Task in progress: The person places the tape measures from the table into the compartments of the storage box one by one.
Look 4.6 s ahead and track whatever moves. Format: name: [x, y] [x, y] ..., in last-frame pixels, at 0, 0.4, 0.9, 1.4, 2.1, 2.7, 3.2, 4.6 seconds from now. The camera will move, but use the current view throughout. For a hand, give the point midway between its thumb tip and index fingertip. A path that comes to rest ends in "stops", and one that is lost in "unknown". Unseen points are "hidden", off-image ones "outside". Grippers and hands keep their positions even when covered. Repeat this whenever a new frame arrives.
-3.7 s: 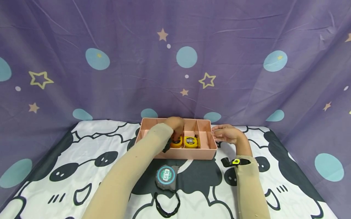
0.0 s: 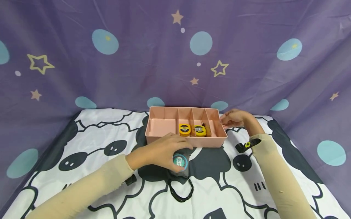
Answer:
gray and teal tape measure with black strap: [179, 164] [180, 165] [180, 165] [180, 165] [179, 165] [179, 165] [178, 165] [170, 141]
left hand: [184, 159] [184, 166] [182, 170] [180, 171] [180, 172] [180, 172] [179, 172] [172, 149]

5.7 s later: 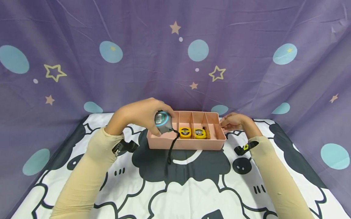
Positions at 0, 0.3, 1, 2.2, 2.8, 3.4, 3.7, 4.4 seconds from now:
gray and teal tape measure with black strap: [162, 121] [161, 116] [158, 106] [160, 104] [161, 104] [160, 102] [160, 104] [161, 108]
left hand: [163, 126] [162, 122] [159, 111] [158, 109] [160, 108] [159, 106] [159, 107] [160, 111]

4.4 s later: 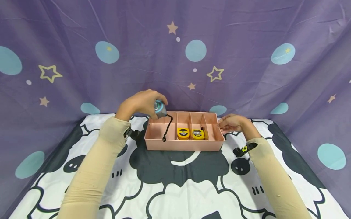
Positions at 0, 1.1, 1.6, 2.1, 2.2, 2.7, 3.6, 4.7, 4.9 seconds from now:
gray and teal tape measure with black strap: [159, 109] [160, 116] [160, 117] [160, 117] [160, 118] [161, 119] [163, 120] stops
left hand: [157, 112] [159, 120] [160, 121] [160, 121] [160, 121] [160, 122] [162, 123] stops

